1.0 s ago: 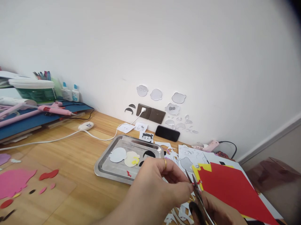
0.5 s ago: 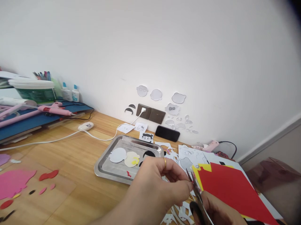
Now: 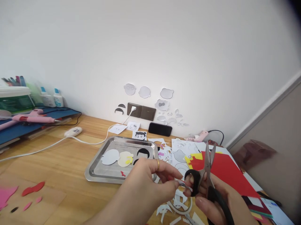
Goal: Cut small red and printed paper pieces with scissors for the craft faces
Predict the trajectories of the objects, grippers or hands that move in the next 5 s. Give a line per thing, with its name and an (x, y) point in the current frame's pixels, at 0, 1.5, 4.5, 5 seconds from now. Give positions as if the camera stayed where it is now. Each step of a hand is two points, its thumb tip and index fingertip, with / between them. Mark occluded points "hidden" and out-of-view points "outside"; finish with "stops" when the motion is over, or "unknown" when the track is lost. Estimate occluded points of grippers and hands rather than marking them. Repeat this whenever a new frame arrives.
black-handled scissors: (207, 181) (207, 189) hidden hidden
small red paper piece with white template: (183, 184) (180, 180) (172, 160) (170, 159)
left hand: (180, 181)/(183, 180) (189, 191)/(194, 195) (178, 168)/(177, 174) (176, 164)/(175, 169)
right hand: (187, 196)/(187, 190) (182, 192)/(189, 198) unknown

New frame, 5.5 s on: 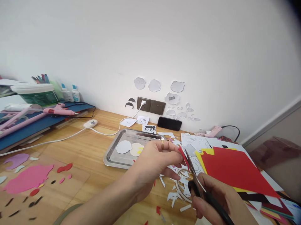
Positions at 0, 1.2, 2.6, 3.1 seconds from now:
black-handled scissors: (197, 184) (216, 190) (216, 178) (220, 177)
small red paper piece with white template: (184, 156) (190, 173) (196, 171) (201, 172)
left hand: (186, 157)/(186, 158) (192, 168)/(188, 161) (201, 174)/(198, 181) (202, 182)/(202, 186)
right hand: (187, 199)/(193, 199) (197, 184)/(200, 179) (192, 184)/(198, 178) (196, 179)/(201, 178)

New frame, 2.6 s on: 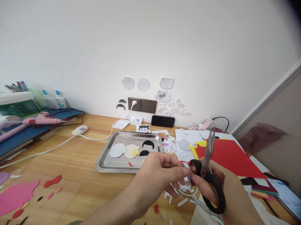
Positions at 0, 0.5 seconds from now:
left hand: (191, 168)/(188, 175) (192, 176)/(193, 180)
right hand: (184, 179)/(190, 172) (188, 174)/(192, 172)

